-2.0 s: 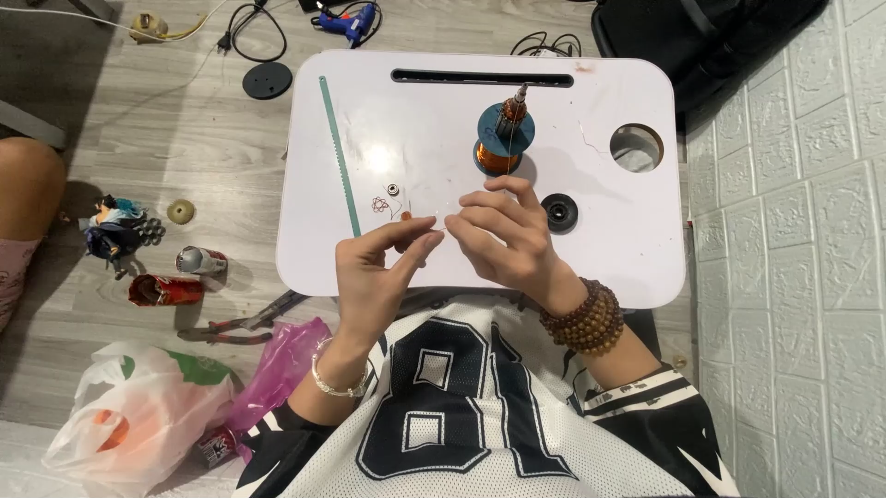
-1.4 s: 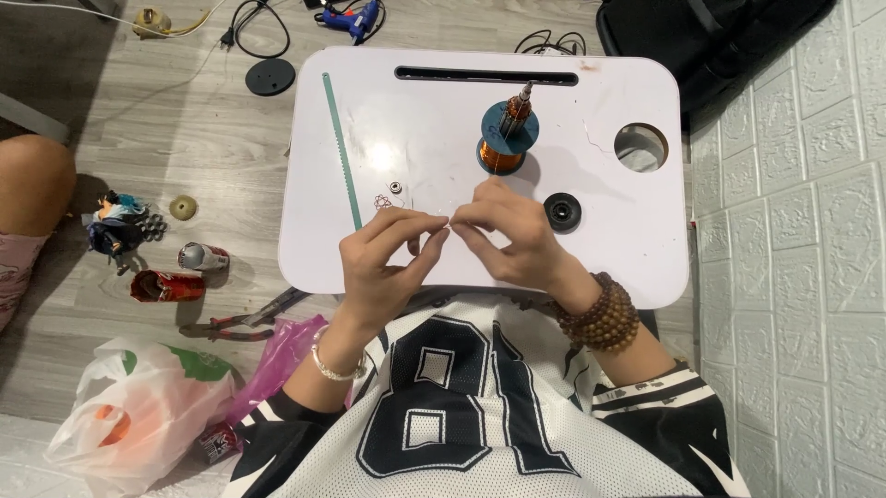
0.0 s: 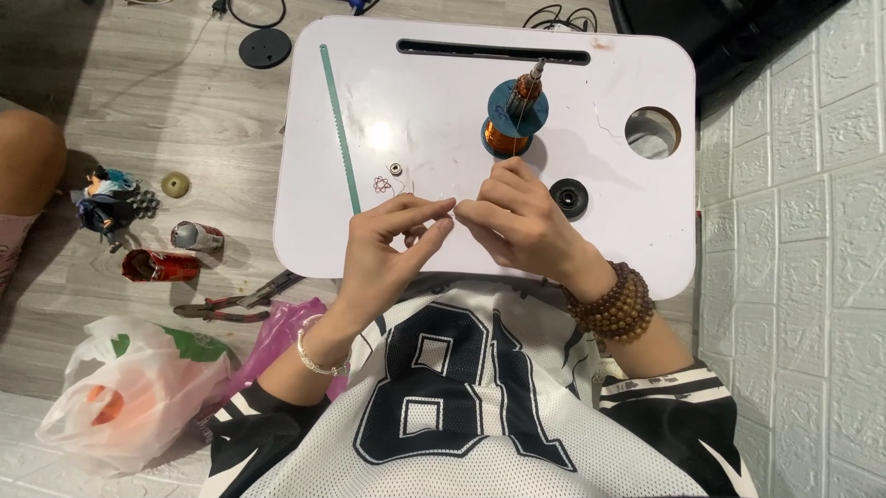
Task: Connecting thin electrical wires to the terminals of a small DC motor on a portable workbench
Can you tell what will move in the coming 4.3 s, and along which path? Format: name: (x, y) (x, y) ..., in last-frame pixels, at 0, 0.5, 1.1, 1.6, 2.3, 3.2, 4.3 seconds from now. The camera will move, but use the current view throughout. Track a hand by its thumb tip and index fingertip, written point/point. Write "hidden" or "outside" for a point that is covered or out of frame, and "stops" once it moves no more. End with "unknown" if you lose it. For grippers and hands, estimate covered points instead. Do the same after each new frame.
thin piece of copper wire: (515, 148) (511, 149) (473, 217) (456, 220) (464, 227) (451, 225) (452, 216)
left hand: (448, 223)/(454, 201) (446, 214)/(454, 204) (423, 217)/(434, 215) (438, 225)/(444, 228) (445, 245)/(448, 237) (424, 213)/(447, 243) (432, 213)/(450, 218)
right hand: (462, 203)/(450, 212) (459, 202)/(449, 209) (464, 214)/(461, 222) (453, 211)/(445, 220) (458, 225)/(458, 234) (449, 219)/(445, 227) (460, 207)/(452, 218)

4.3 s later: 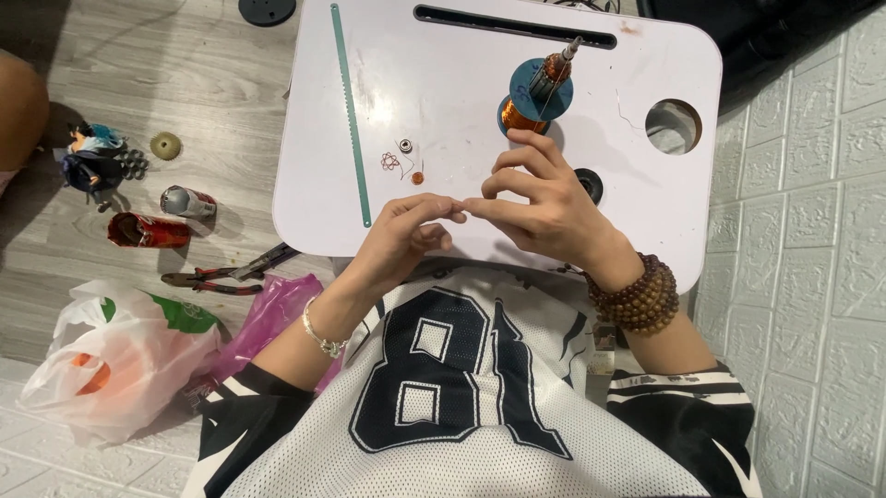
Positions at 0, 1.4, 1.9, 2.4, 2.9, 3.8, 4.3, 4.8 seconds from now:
thin piece of copper wire: (467, 205) (499, 188) (519, 174) (525, 174) (526, 173) (540, 180) (540, 177) (530, 175)
left hand: (446, 200)/(463, 206) (468, 242)/(474, 246) (476, 251)/(486, 251) (487, 256)/(496, 260) (494, 264)/(492, 266) (506, 279)/(492, 271) stops
right hand: (477, 196)/(468, 206) (507, 169)/(508, 169) (543, 95)/(546, 105) (563, 68)/(552, 64) (543, 158)/(524, 143) (542, 177)/(536, 179) (562, 101)/(555, 104) (527, 252)/(510, 254)

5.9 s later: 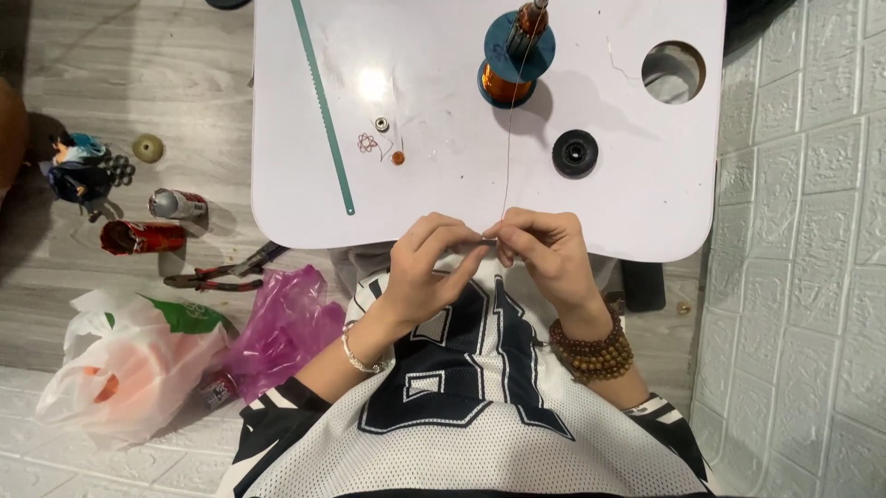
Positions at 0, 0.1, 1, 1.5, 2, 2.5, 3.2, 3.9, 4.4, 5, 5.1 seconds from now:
left hand: (486, 244)/(479, 235) (484, 244)/(482, 234) (469, 234)/(470, 232) (471, 238)/(481, 238) (464, 237)/(474, 242) (477, 242)/(475, 240) (464, 237)/(477, 255) (480, 237)/(489, 243) (480, 238)/(478, 236) (479, 237)/(468, 233) (472, 220)/(482, 245)
right hand: (501, 228)/(488, 236) (501, 228)/(488, 236) (480, 225)/(477, 228) (477, 223)/(474, 229) (482, 224)/(475, 229) (480, 226)/(474, 231) (481, 228)/(476, 233) (484, 225)/(479, 230) (481, 226)/(477, 231) (495, 219)/(490, 224) (492, 219)/(487, 225)

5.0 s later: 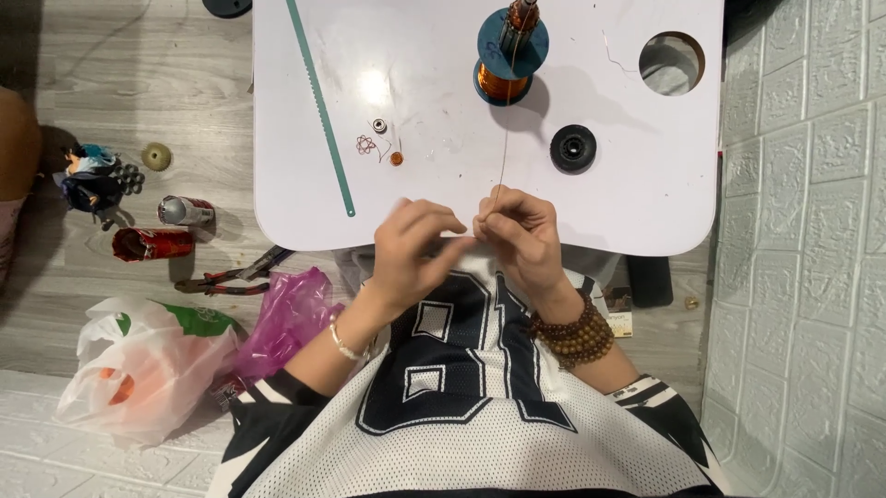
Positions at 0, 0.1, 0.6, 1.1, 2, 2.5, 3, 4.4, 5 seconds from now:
thin piece of copper wire: (505, 136) (503, 137) (506, 136) (501, 133) (515, 130) (515, 130) (515, 130) (538, 69) (538, 60)
left hand: (473, 234)/(461, 231) (466, 217)/(476, 242) (463, 221)/(490, 241) (481, 239)/(489, 245) (454, 223)/(460, 222) (459, 222)/(464, 222) (459, 202)/(467, 194) (520, 17)/outside outside
right hand: (489, 215)/(484, 221) (485, 216)/(481, 222) (485, 219)/(479, 224) (496, 216)/(490, 225) (517, 204)/(517, 187) (538, 176)/(561, 145) (580, 131)/(568, 121) outside (543, 1)/outside

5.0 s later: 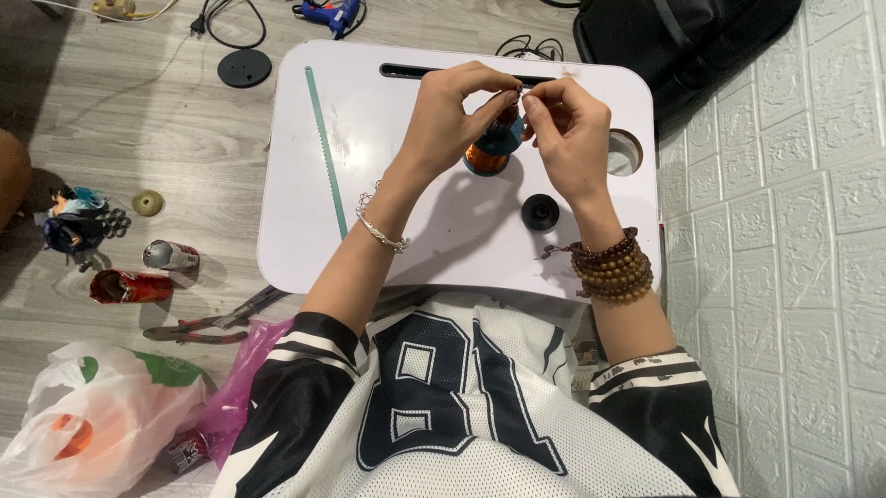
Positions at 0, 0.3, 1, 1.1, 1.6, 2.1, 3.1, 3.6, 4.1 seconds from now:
thin piece of copper wire: (522, 138) (522, 139) (501, 111) (488, 112) (433, 143) (407, 141) (355, 150) (365, 139) (388, 114)
left hand: (514, 98)/(518, 87) (512, 95)/(518, 88) (497, 98)/(498, 100) (469, 82)/(469, 83) (400, 102)/(391, 109) (367, 79)/(364, 84) (351, 81)/(347, 80) (401, 90)/(398, 88) (511, 160)/(483, 81)
right hand: (524, 101)/(524, 101) (526, 100)/(525, 101) (503, 119)/(500, 111) (496, 141)/(487, 132) (468, 187)/(462, 186) (473, 212)/(469, 212) (510, 187)/(504, 186) (521, 157)/(517, 155) (537, 177)/(534, 184)

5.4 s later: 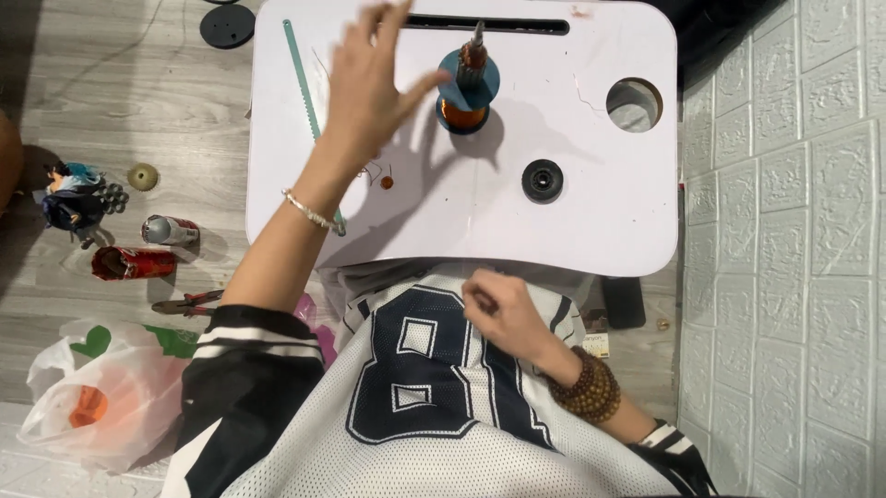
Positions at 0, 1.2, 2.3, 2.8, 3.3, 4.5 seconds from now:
blue spool of copper wire: (467, 93) (467, 93) (467, 93) (444, 60) (462, 58) (524, 49)
small motor armature with copper windings: (473, 57) (473, 57) (473, 57) (446, 22) (470, 20) (543, 9)
left hand: (453, 74)/outside (445, 175)/(430, 185) (482, 320)/(483, 325) (467, 326)/(459, 330) (348, 312)/(352, 321) (281, 266)/(287, 268)
right hand: (466, 301)/(464, 304) (481, 390)/(480, 394) (455, 106)/(459, 7) (445, 19)/(438, 8) outside/(488, 0) (508, 58)/outside

